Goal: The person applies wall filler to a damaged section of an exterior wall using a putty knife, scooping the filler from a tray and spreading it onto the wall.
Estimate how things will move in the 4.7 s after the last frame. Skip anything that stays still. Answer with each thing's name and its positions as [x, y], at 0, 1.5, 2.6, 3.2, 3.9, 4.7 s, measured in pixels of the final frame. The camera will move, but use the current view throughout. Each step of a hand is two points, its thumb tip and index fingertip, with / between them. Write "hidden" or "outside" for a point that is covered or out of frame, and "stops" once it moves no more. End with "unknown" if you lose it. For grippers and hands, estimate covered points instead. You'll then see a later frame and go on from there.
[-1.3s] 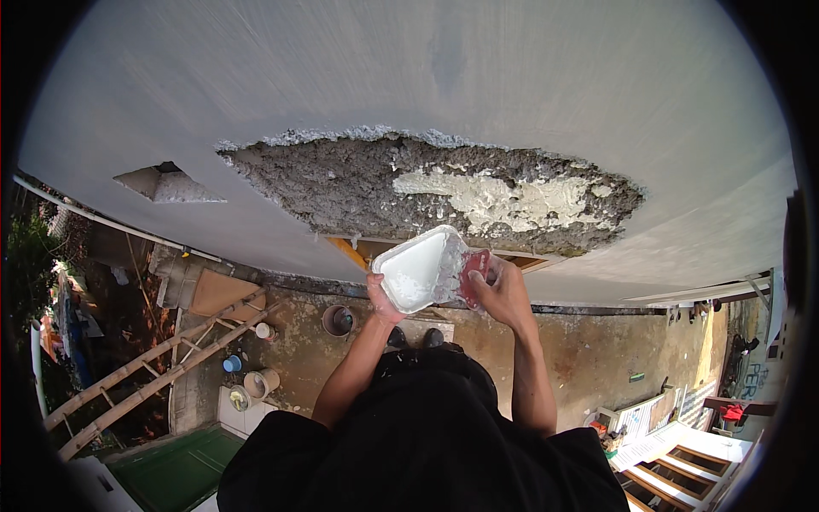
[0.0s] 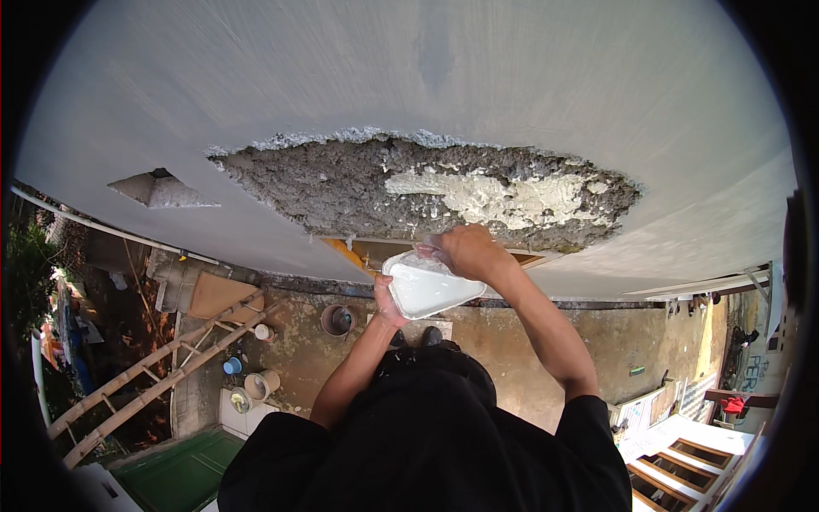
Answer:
red putty knife: [433, 257] [426, 276] [430, 276] [431, 278] [432, 275] [432, 267]
right hand: [439, 255]/[438, 247] [428, 272]/[416, 262] [428, 279]/[414, 270] [435, 277]/[421, 267] [433, 278]/[422, 265] [437, 263]/[424, 248]

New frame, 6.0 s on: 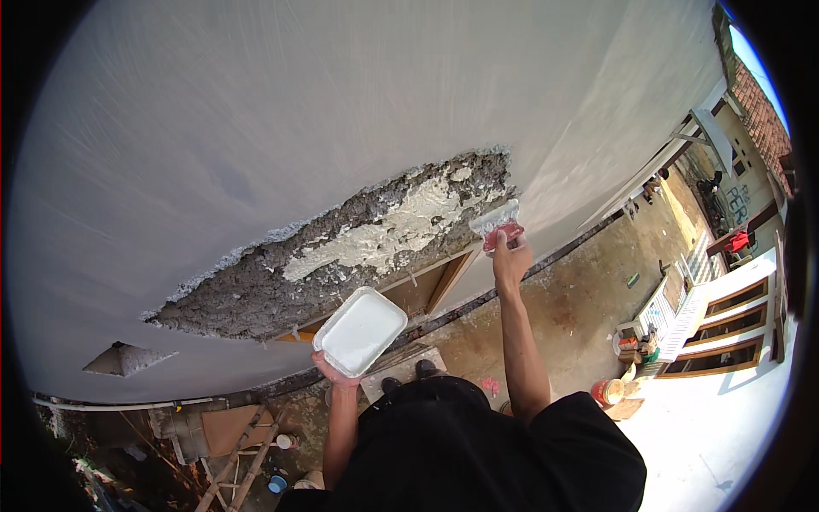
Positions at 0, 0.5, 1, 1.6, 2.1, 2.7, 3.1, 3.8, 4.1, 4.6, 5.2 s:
white plastic tray: [361, 332] [355, 332] [356, 331] [356, 338] [358, 335] [366, 327] [370, 327] [382, 319] [385, 315] [386, 312] [401, 310]
red putty knife: [498, 227] [473, 198] [498, 231] [475, 191] [479, 216] [476, 204] [461, 204] [430, 324] [424, 321] [415, 317] [410, 313]
left hand: [318, 349]/[337, 319] [314, 350]/[333, 320] [314, 350]/[333, 322] [316, 354]/[335, 324] [316, 353]/[335, 325] [323, 345]/[344, 313] [328, 347]/[346, 314] [343, 337]/[364, 306] [347, 334]/[367, 301] [350, 335]/[369, 301] [366, 333]/[382, 299]
right hand: [497, 234]/[496, 232] [454, 214]/[465, 201] [498, 236]/[494, 238] [455, 197]/[459, 197] [478, 230]/[479, 228] [474, 203]/[471, 207] [452, 210]/[456, 208] [441, 322]/[438, 320] [435, 319]/[431, 319] [420, 317]/[419, 316] [411, 314]/[410, 312]

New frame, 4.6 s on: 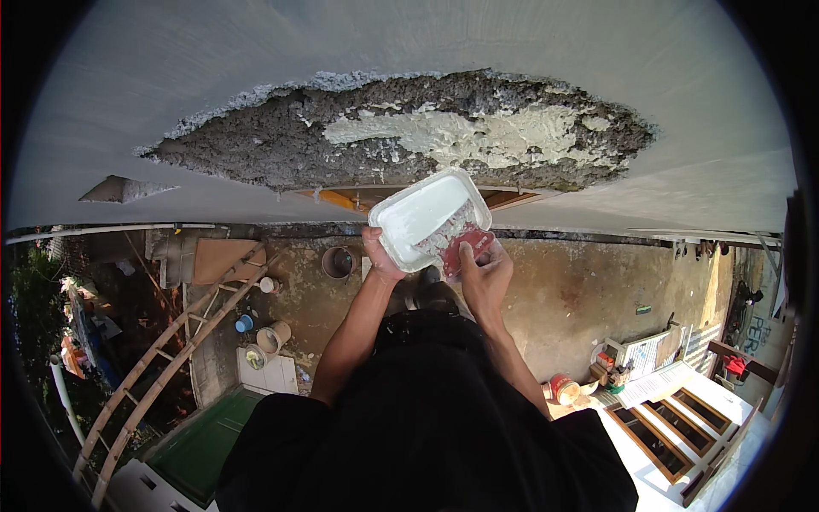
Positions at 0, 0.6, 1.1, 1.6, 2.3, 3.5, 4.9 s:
white plastic tray: [429, 219] [446, 226] [441, 220] [435, 223] [434, 219] [446, 226] [434, 220]
red putty knife: [458, 242] [455, 235] [454, 242] [468, 270] [460, 260] [459, 234] [473, 237]
left hand: [376, 229]/[414, 196] [395, 234]/[431, 202] [387, 224]/[424, 195] [380, 223]/[422, 198] [381, 217]/[422, 195] [396, 228]/[442, 202] [384, 222]/[429, 196]
right hand: [463, 245]/[462, 243] [455, 237]/[455, 233] [454, 245]/[455, 240] [471, 273]/[470, 270] [467, 259]/[468, 255] [459, 234]/[460, 226] [482, 255]/[480, 246]

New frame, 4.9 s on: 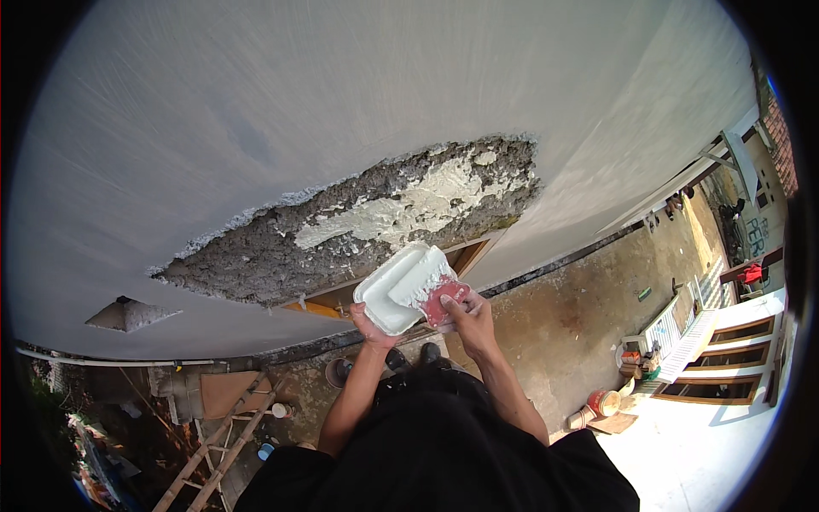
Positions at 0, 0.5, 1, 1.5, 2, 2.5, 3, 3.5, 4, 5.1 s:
white plastic tray: [399, 288] [400, 289] [396, 291] [384, 292] [383, 293] [377, 295] [378, 297] [388, 293] [398, 294] [409, 296]
red putty knife: [433, 288] [438, 288] [457, 270] [500, 196] [471, 208] [501, 221] [474, 207] [442, 310] [437, 312] [456, 269]
left hand: [360, 301]/[389, 272] [360, 302]/[390, 270] [356, 303]/[380, 275] [340, 308]/[365, 277] [341, 307]/[365, 278] [336, 308]/[359, 279] [338, 311]/[360, 281] [345, 310]/[369, 280] [358, 310]/[381, 281] [367, 307]/[395, 279]
right hand: [444, 299]/[441, 294] [447, 300]/[444, 293] [467, 282]/[464, 277] [491, 198]/[494, 201] [463, 215]/[467, 211] [503, 222]/[500, 223] [469, 205]/[475, 205] [454, 312]/[450, 310] [449, 308]/[445, 310] [468, 279]/[469, 264]

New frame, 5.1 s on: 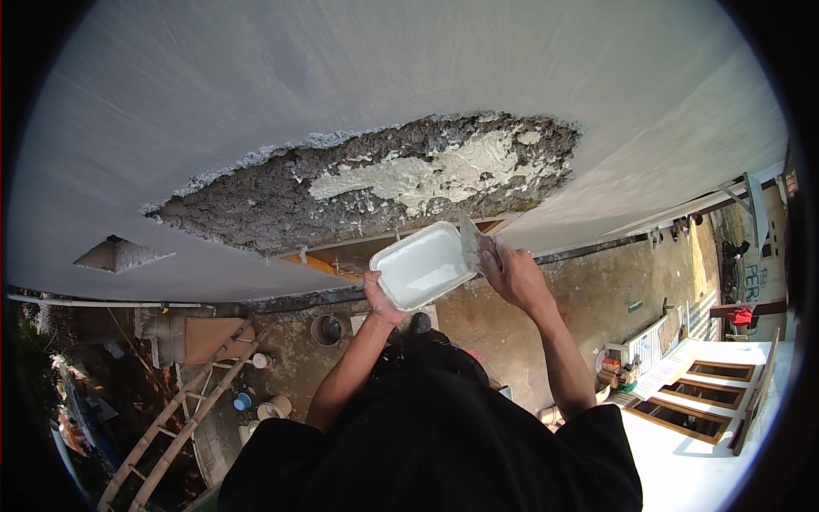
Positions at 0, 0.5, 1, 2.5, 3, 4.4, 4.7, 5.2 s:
red putty knife: [477, 246] [476, 257] [447, 282] [446, 283] [461, 267] [438, 268] stops
right hand: [488, 258]/[491, 243] [487, 257]/[488, 261] [456, 281]/[454, 278] [451, 286]/[452, 286] [470, 270]/[469, 271] [444, 268]/[444, 261] stops

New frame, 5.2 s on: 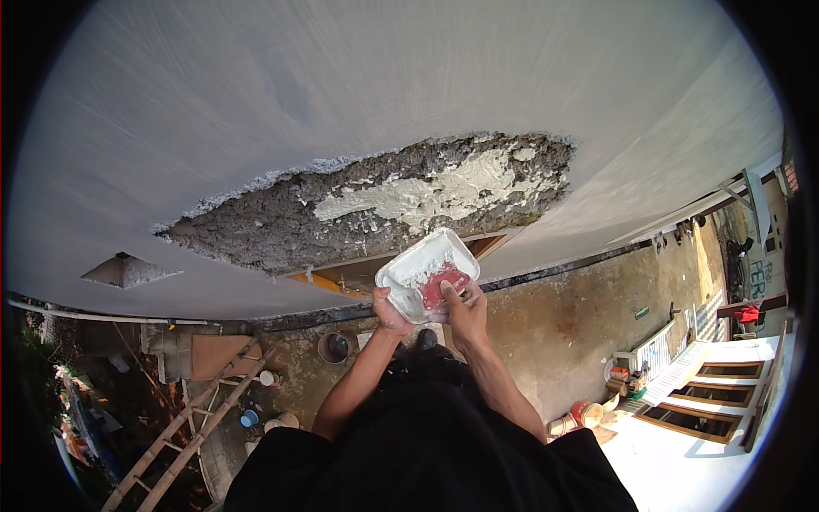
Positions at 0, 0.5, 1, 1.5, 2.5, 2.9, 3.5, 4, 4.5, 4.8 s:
white plastic tray: [425, 274] [422, 272] [417, 272] [418, 270] [414, 272] [407, 271] [405, 271] [405, 270] [407, 268] [417, 269]
red putty knife: [440, 282] [448, 274] [456, 276] [464, 274] [555, 226] [533, 194] [498, 195] [539, 235] [528, 239] [459, 295]
right hand: [446, 283]/[444, 278] [459, 287]/[459, 280] [469, 290]/[465, 285] [476, 290]/[473, 283] [545, 233]/[545, 231] [509, 201]/[519, 196] [478, 218]/[493, 204] [541, 239]/[544, 234] [537, 247]/[533, 244] [469, 297]/[463, 296]

